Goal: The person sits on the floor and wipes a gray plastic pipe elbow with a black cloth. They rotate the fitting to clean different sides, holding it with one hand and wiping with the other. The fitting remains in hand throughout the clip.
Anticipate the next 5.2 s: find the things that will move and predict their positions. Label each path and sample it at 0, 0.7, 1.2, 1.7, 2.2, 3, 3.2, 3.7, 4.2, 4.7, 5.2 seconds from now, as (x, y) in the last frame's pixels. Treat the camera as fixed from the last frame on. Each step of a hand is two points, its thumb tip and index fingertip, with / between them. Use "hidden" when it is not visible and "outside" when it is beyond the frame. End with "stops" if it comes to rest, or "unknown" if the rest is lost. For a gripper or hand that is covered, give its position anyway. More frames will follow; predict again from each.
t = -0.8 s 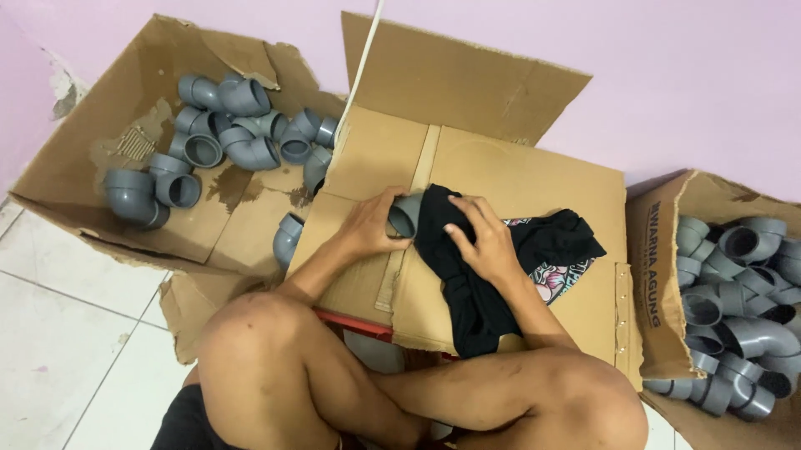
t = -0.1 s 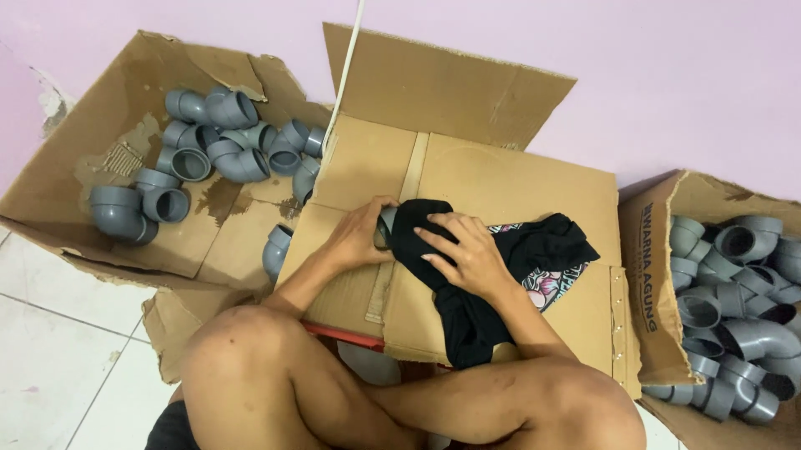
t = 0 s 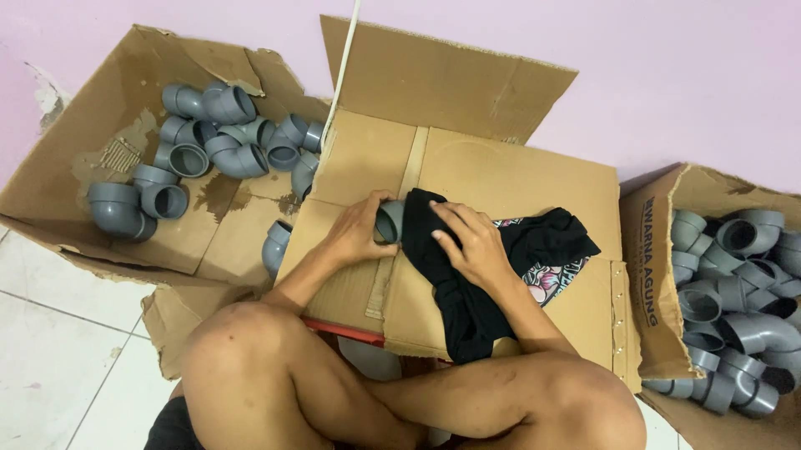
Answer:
left hand: (397, 250)/(393, 198) (401, 252)/(400, 201) (403, 252)/(398, 200) (407, 252)/(402, 203) (407, 254)/(416, 219) (410, 252)/(403, 205) (409, 251)/(402, 204) (407, 252)/(399, 203) (407, 254)/(401, 206) (405, 261)/(405, 201) (407, 248)/(383, 200)
right hand: (434, 233)/(431, 209) (415, 251)/(413, 220) (424, 242)/(432, 211) (425, 243)/(435, 214) (420, 250)/(424, 215) (427, 239)/(420, 236) (424, 237)/(430, 206) (426, 239)/(427, 202) (453, 228)/(447, 219) (421, 251)/(428, 210) (433, 262)/(416, 228)

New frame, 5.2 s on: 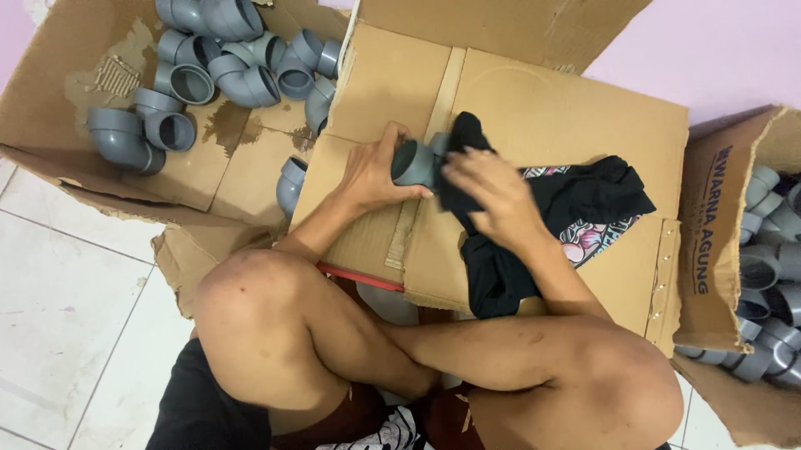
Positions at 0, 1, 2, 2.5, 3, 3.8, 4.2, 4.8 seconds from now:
left hand: (432, 194)/(408, 137) (429, 218)/(420, 157) (430, 203)/(413, 148) (427, 205)/(417, 151) (426, 196)/(415, 149) (430, 200)/(414, 149) (430, 194)/(406, 147) (429, 186)/(401, 143)
right hand: (463, 213)/(445, 172) (455, 188)/(449, 175) (446, 201)/(446, 170) (439, 216)/(444, 165) (442, 202)/(443, 156) (453, 190)/(469, 155) (453, 195)/(466, 159) (438, 225)/(439, 194)

